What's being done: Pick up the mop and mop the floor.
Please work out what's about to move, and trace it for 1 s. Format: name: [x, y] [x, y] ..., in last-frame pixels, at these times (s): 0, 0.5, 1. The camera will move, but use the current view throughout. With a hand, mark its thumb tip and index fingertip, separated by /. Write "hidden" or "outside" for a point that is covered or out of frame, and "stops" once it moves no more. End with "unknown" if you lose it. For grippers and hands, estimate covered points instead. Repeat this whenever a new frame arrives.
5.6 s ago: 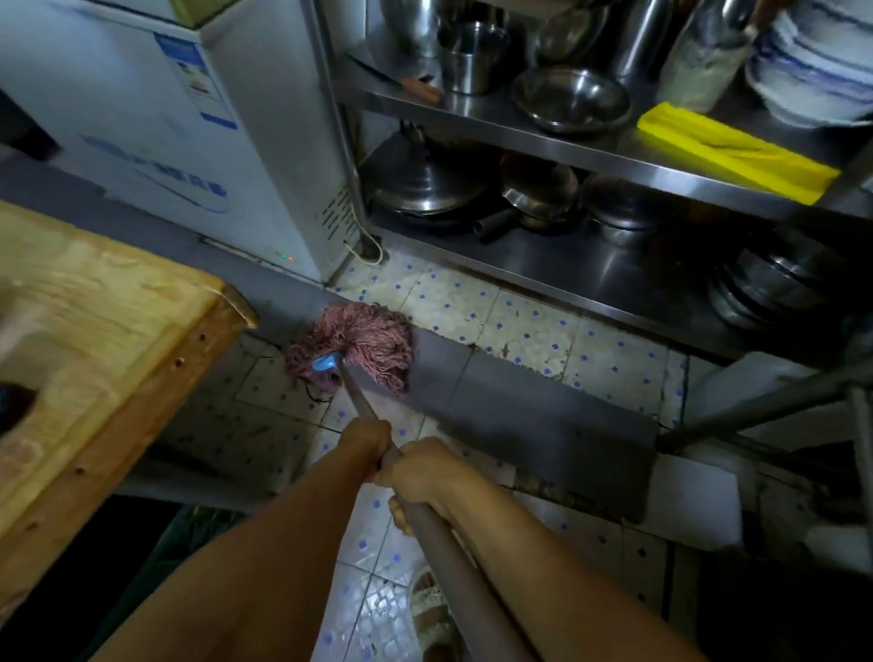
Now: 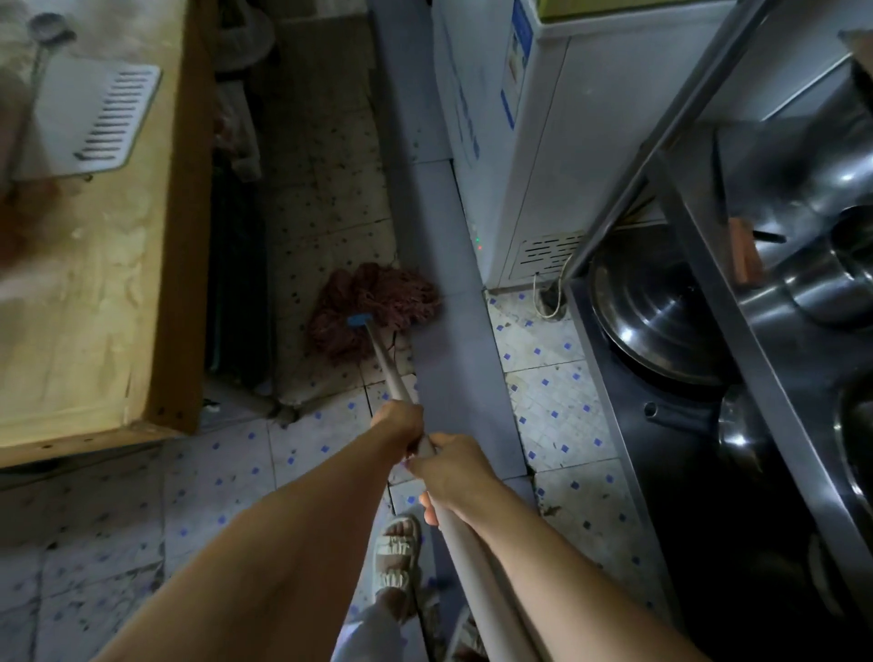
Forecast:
pink string mop with long handle: [378, 344] [344, 278] [341, 342]
left hand: [416, 410]/[410, 420] [365, 321]/[362, 318] [372, 401]/[369, 409]
right hand: [406, 458]/[402, 461] [365, 356]/[363, 354] [370, 447]/[371, 446]

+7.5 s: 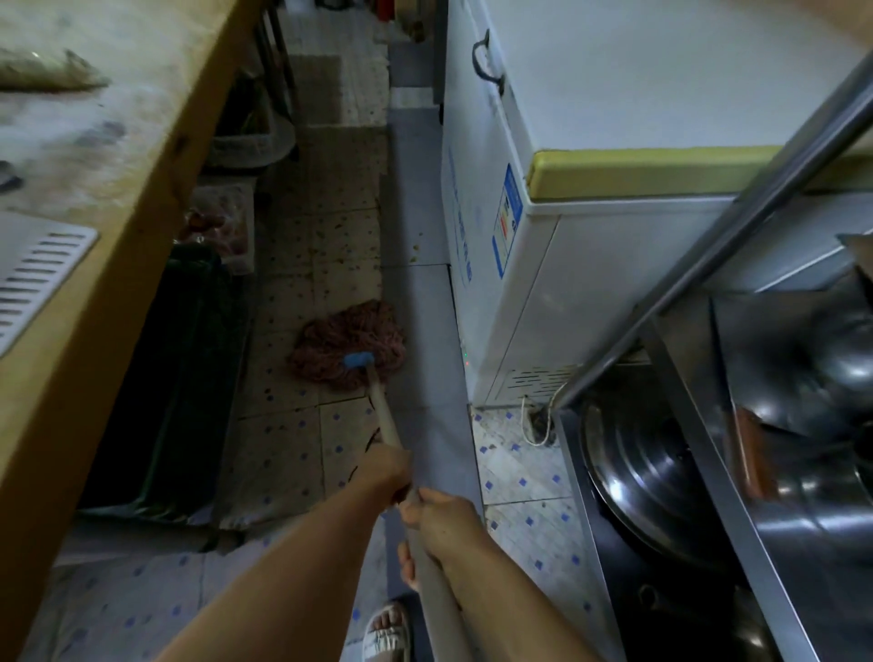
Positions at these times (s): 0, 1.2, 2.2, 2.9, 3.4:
pink string mop with long handle: [374, 382] [352, 225] [305, 254] [294, 252] [287, 250]
left hand: [403, 456]/[403, 467] [372, 272]/[369, 281] unknown
right hand: [399, 504]/[386, 498] [371, 277]/[378, 278] [325, 325]/[325, 339] unknown

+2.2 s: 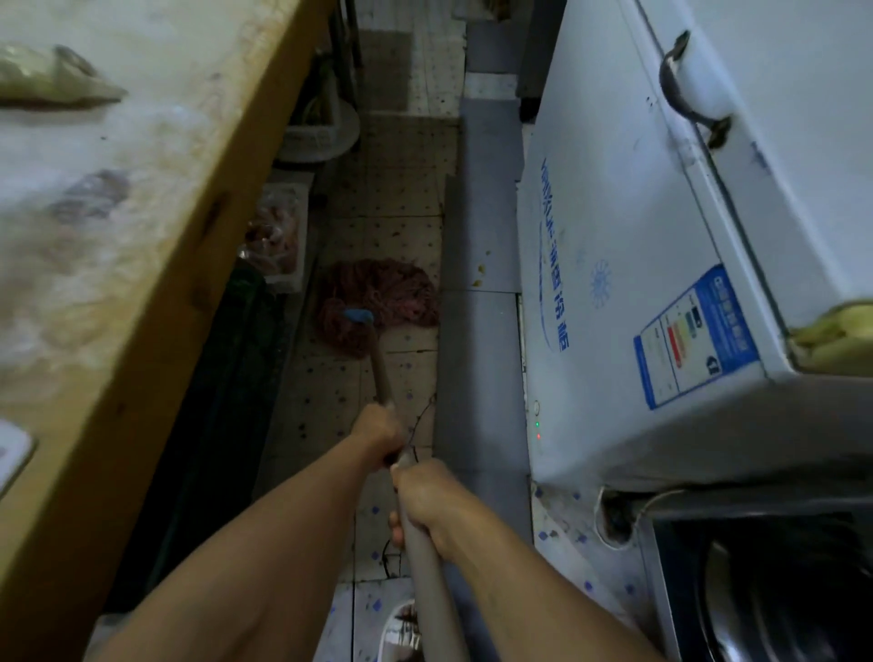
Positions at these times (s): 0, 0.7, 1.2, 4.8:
pink string mop with long handle: [375, 347] [357, 326] [347, 314] [531, 252]

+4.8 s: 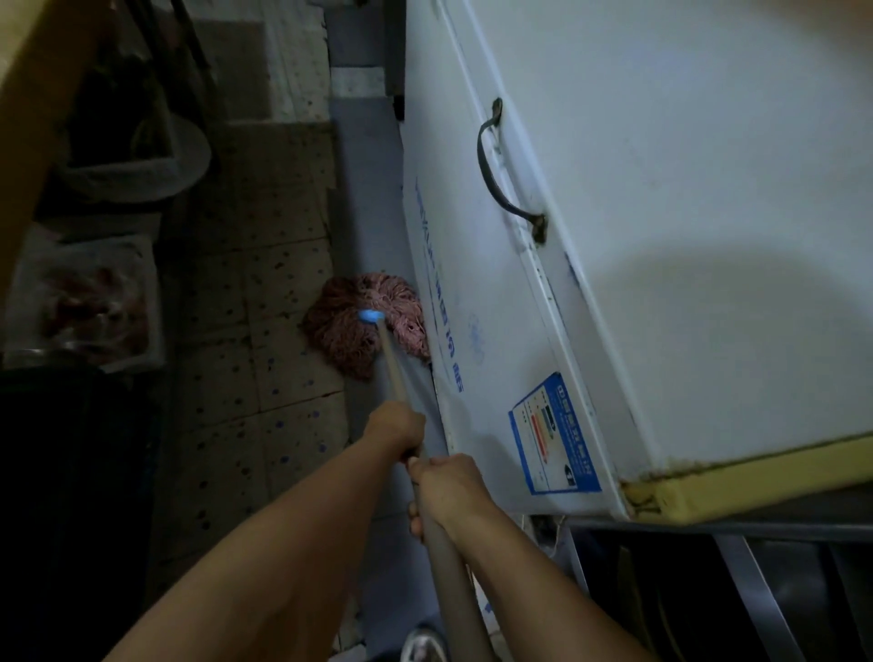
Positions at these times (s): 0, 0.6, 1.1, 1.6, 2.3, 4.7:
pink string mop with long handle: [386, 344] [402, 319] [379, 240] [353, 161] [360, 193] [206, 234]
right hand: [410, 460]/[410, 476] [409, 425]/[408, 439] [377, 304]/[389, 321] [356, 213]/[362, 225] [370, 256]/[374, 277] [236, 306]/[249, 316]

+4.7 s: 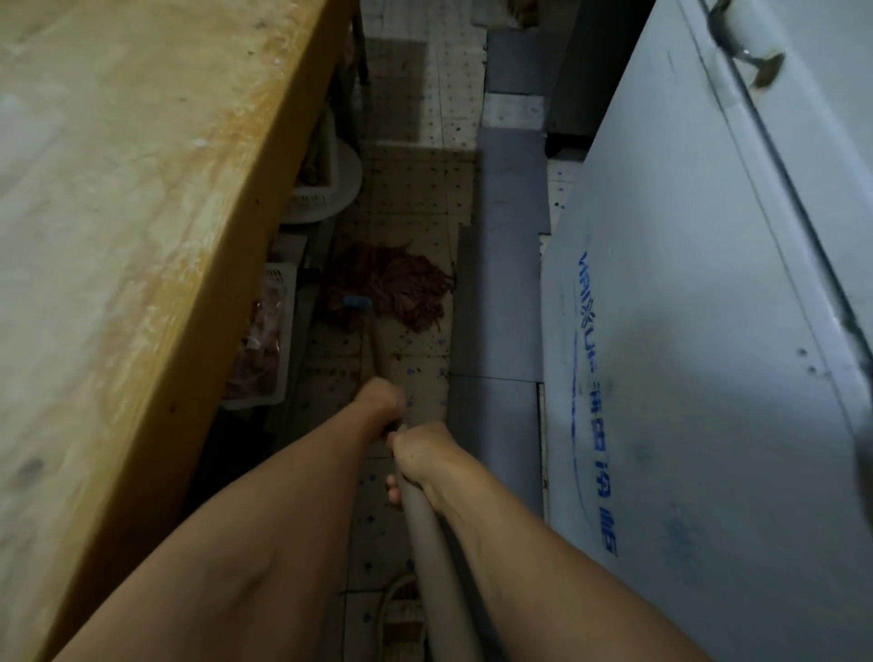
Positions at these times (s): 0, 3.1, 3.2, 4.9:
pink string mop with long handle: [374, 330] [464, 621] [455, 568] [435, 180]
right hand: [393, 431]/[399, 435] outside outside [445, 253]/[447, 267]

